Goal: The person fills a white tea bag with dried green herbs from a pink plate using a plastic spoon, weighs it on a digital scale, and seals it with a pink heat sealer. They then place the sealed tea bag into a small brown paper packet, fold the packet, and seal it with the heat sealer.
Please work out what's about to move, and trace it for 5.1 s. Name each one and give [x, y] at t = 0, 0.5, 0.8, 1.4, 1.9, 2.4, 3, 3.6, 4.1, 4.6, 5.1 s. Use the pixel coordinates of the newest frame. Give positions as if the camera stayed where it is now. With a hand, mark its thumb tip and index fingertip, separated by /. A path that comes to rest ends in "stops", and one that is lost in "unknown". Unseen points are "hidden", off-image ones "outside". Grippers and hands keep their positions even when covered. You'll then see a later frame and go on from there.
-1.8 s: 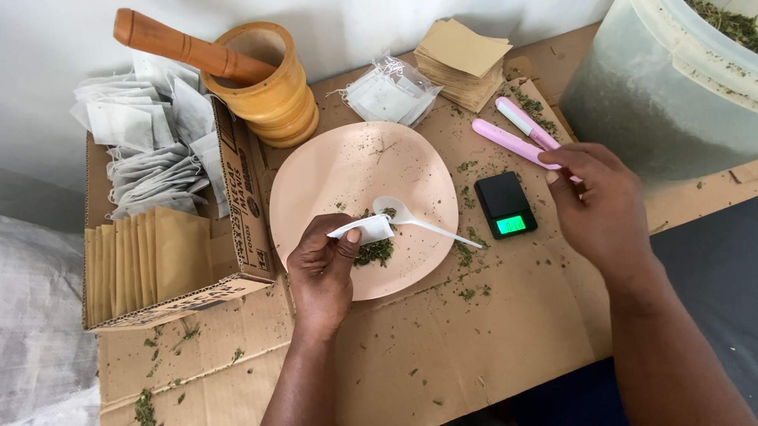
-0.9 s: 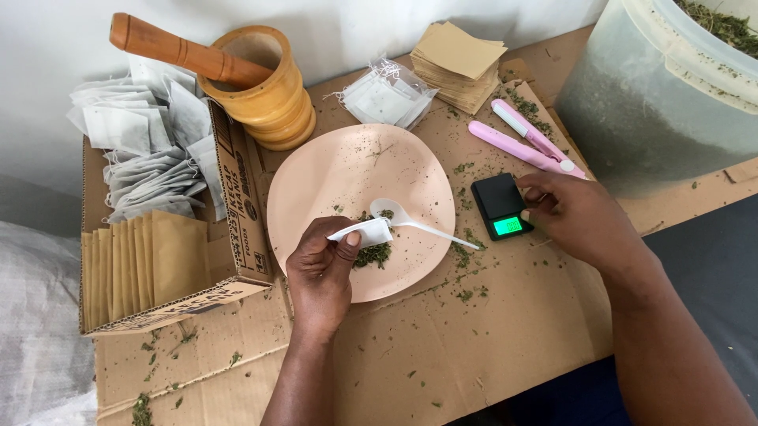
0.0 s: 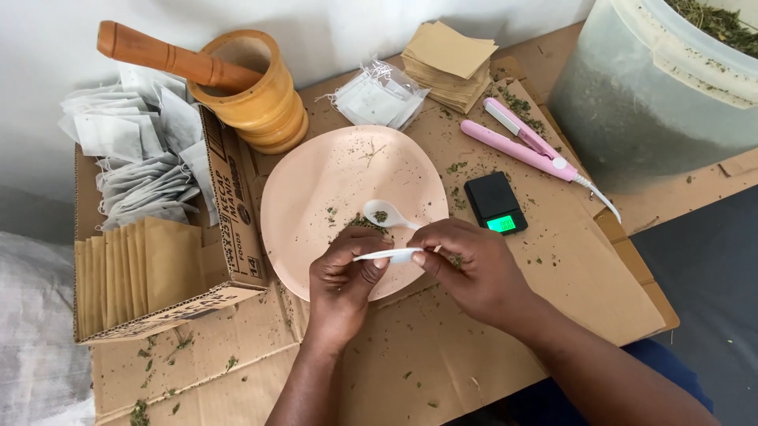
white tea bag: [391, 254] [502, 169] [497, 177] [492, 182] stops
left hand: [384, 256]/[388, 249] [363, 244]/[364, 227] stops
right hand: [418, 255]/[412, 246] [523, 175]/[520, 172] [521, 183]/[516, 180] [530, 183]/[520, 175] [542, 175]/[541, 170] [544, 177]/[542, 171] [544, 177]/[542, 171] [541, 177]/[541, 171] [541, 177]/[540, 171] [531, 185]/[534, 170] [526, 188]/[516, 171]

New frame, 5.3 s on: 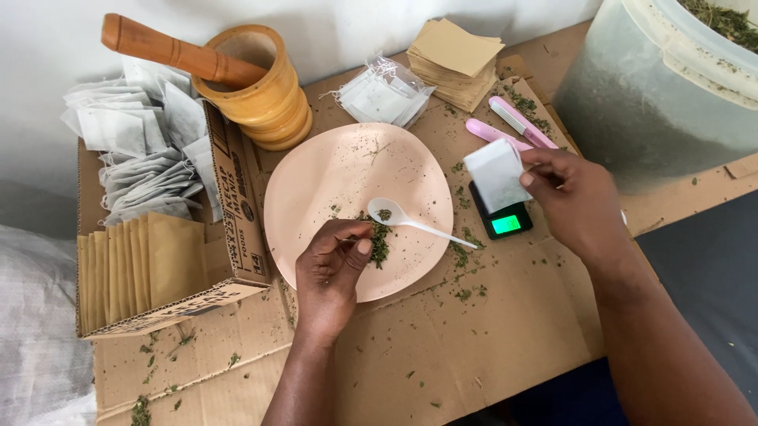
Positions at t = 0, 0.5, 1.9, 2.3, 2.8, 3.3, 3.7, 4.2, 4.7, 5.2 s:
white tea bag: [497, 174] [394, 229] [335, 229] [351, 231] [359, 248] stops
pink heat sealer: [519, 131] [519, 131] [514, 126] [401, 214] [391, 220] stops
left hand: [369, 242]/[371, 228] [397, 263]/[382, 218] [322, 234]/[329, 225] [342, 239]/[343, 226] [349, 242]/[353, 236] [352, 244]/[355, 237] [352, 244]/[355, 240] [352, 245]/[354, 235] stops
right hand: [530, 179]/[524, 160] [432, 242]/[423, 232] [548, 171]/[559, 114] [420, 246]/[419, 186] [408, 242]/[404, 198] [412, 245]/[404, 204] stops

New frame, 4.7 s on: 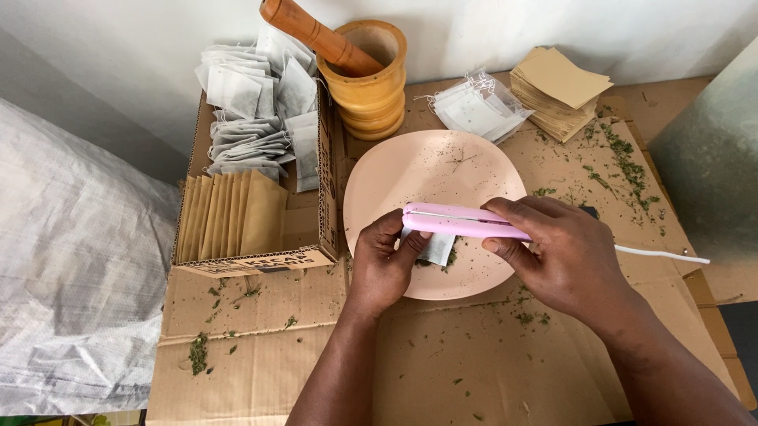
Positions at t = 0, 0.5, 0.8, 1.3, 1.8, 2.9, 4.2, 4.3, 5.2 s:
left hand: [427, 232]/[431, 222] [428, 230]/[432, 220] [428, 230]/[432, 219] [429, 230]/[431, 222] [431, 235]/[432, 226] [443, 246]/[439, 228] stops
right hand: [490, 245]/[491, 206] [487, 245]/[491, 207] [488, 245]/[492, 206] [491, 243]/[493, 205] [498, 239]/[503, 198] stops

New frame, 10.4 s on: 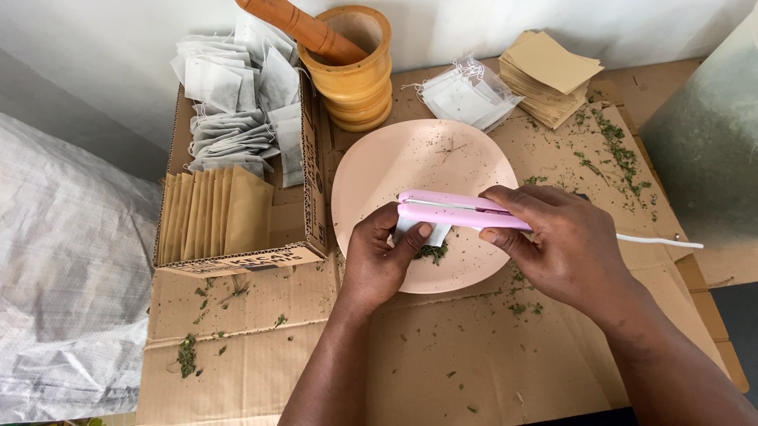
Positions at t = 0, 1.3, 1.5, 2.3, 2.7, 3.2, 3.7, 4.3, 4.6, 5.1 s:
white tea bag: [422, 227] [421, 230] [421, 230] [422, 230] [422, 230] [422, 230] [422, 230] [423, 224] [417, 219] [409, 215]
pink heat sealer: [468, 212] [468, 213] [468, 213] [468, 214] [467, 214] [468, 214] [468, 214] [483, 201] [584, 136] [606, 159]
left hand: [426, 230]/[426, 222] [428, 230]/[428, 225] [427, 230]/[427, 224] [428, 230]/[428, 223] [428, 230]/[430, 222] [428, 230]/[430, 222] [428, 229]/[429, 220] [427, 228]/[427, 224] [415, 224]/[419, 215] [407, 219]/[413, 211]
right hand: [485, 236]/[490, 193] [486, 238]/[489, 195] [487, 238]/[490, 195] [487, 238]/[490, 196] [489, 239]/[491, 197] [486, 240]/[491, 197] [488, 241]/[491, 197] [497, 230]/[490, 185] [586, 173]/[606, 135] [622, 187]/[637, 164]

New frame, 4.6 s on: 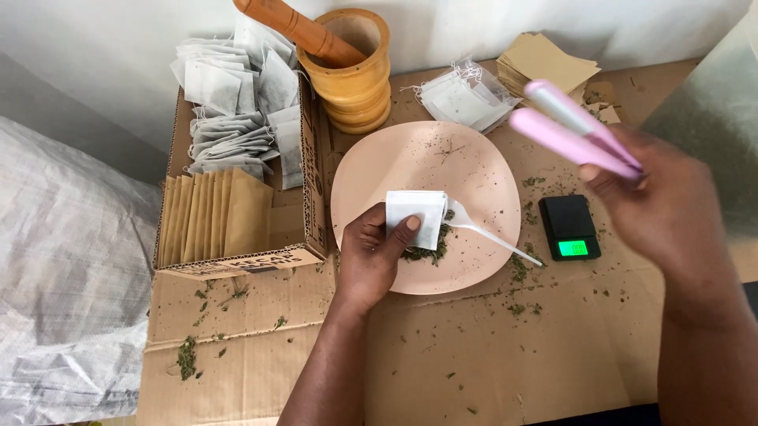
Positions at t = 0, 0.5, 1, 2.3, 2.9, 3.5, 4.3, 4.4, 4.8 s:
white tea bag: [416, 219] [407, 216] [430, 226] [430, 249] [384, 288] [382, 291] stops
pink heat sealer: [580, 135] [604, 158] [629, 174] stops
left hand: [413, 225]/[417, 216] [406, 220]/[411, 212] [426, 229]/[430, 222] [415, 229]/[417, 231] [370, 271]/[370, 269] [362, 269]/[355, 262] [393, 188]/[392, 178] [395, 190]/[394, 182] [388, 189]/[387, 180]
right hand: [583, 172]/[602, 134] [619, 186]/[634, 162] [520, 205]/[512, 176] [457, 250]/[451, 238] [426, 296]/[411, 270] [436, 290]/[423, 267] [538, 165]/[536, 153] [556, 146]/[553, 135] [559, 99]/[555, 72]

